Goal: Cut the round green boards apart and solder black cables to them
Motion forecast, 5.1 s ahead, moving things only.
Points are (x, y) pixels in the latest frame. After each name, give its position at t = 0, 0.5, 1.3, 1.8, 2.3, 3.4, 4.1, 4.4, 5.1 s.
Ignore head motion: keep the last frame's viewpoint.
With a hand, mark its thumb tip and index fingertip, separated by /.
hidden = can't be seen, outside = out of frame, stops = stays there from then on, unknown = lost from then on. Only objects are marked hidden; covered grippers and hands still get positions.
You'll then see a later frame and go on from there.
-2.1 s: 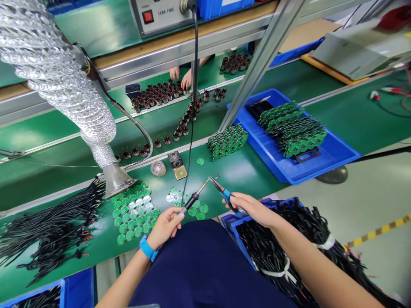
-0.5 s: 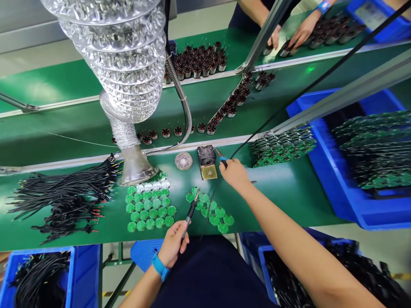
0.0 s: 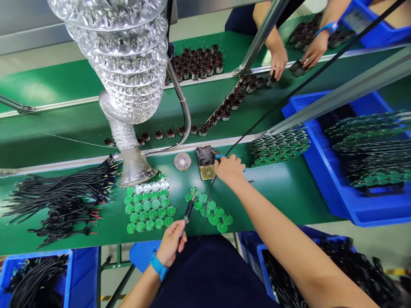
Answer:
soldering iron with black and grey handle: (189, 210) (187, 209) (228, 230) (230, 230) (233, 235) (208, 221) (203, 211) (224, 221) (227, 230)
needle-nose pliers with blue and black handles: (220, 157) (223, 150) (345, 236) (350, 247) (355, 259) (272, 196) (272, 196) (304, 227) (315, 238)
small metal soldering tip sleeve: (251, 181) (251, 181) (251, 181) (251, 181) (251, 181) (251, 181) (245, 183) (255, 190) (257, 193)
left hand: (185, 220)/(188, 223) (183, 221)/(187, 222) (216, 256)/(216, 237) (220, 254)/(214, 235) (227, 258)/(219, 239) (206, 241)/(205, 230) (201, 228)/(197, 219) (217, 240)/(211, 228) (222, 254)/(216, 237)
right hand: (217, 161)/(223, 162) (222, 155)/(225, 160) (364, 252)/(346, 262) unknown

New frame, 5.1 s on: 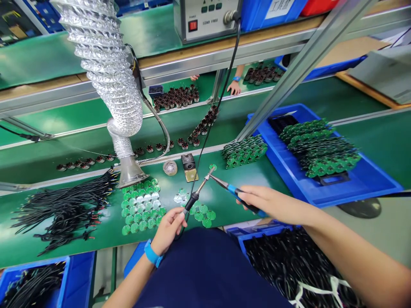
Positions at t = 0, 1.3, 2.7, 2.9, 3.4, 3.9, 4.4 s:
soldering iron with black and grey handle: (192, 201) (200, 204) (206, 197) (201, 189) (206, 195) (197, 184) (205, 196)
needle-nose pliers with blue and black handles: (232, 189) (236, 193) (240, 191) (230, 194) (243, 194) (237, 192) (243, 196)
small metal soldering tip sleeve: (209, 174) (211, 178) (218, 172) (213, 170) (221, 172) (207, 164) (220, 173)
left hand: (185, 213)/(187, 210) (190, 220)/(205, 219) (203, 208)/(205, 206) (201, 200)/(195, 194) (198, 203)/(201, 211) (196, 196)/(194, 189) (199, 204)/(202, 205)
right hand: (235, 194)/(243, 207) (242, 204)/(241, 207) (242, 201)/(244, 206) (236, 203)/(239, 213) (247, 203)/(242, 207) (243, 202)/(244, 212) (244, 205)/(247, 212)

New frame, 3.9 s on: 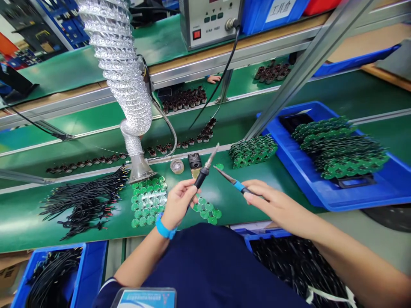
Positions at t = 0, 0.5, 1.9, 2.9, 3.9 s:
soldering iron with black and grey handle: (201, 178) (208, 188) (201, 190) (203, 191) (211, 191)
needle-nose pliers with blue and black handles: (238, 186) (244, 189) (234, 193) (235, 194) (234, 197)
small metal soldering tip sleeve: (211, 159) (223, 168) (214, 171) (217, 174) (220, 175)
left hand: (199, 188)/(198, 183) (202, 195)/(205, 197) (192, 192)/(203, 199) (197, 195)/(206, 201) (210, 194)/(213, 210)
right hand: (243, 194)/(245, 204) (244, 196)/(248, 205) (237, 199)/(238, 208) (234, 199)/(241, 210) (235, 202)/(238, 214)

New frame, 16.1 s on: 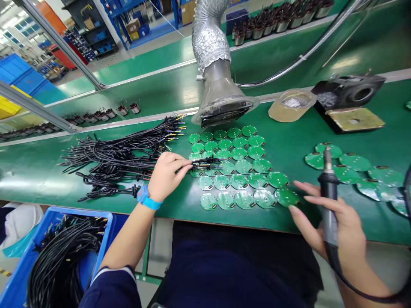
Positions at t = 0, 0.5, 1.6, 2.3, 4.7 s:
soldering iron with black and grey handle: (329, 190) (332, 198) (249, 239) (244, 241) hidden
small metal soldering tip sleeve: (328, 160) (321, 169) (221, 218) (220, 219) hidden
left hand: (191, 167)/(193, 164) (204, 167)/(203, 167) (206, 205)/(208, 208) (206, 205)/(208, 209) unknown
right hand: (288, 208)/(301, 202) (312, 206)/(335, 188) (244, 236)/(241, 233) (238, 241)/(232, 235) (287, 191)/(288, 185)

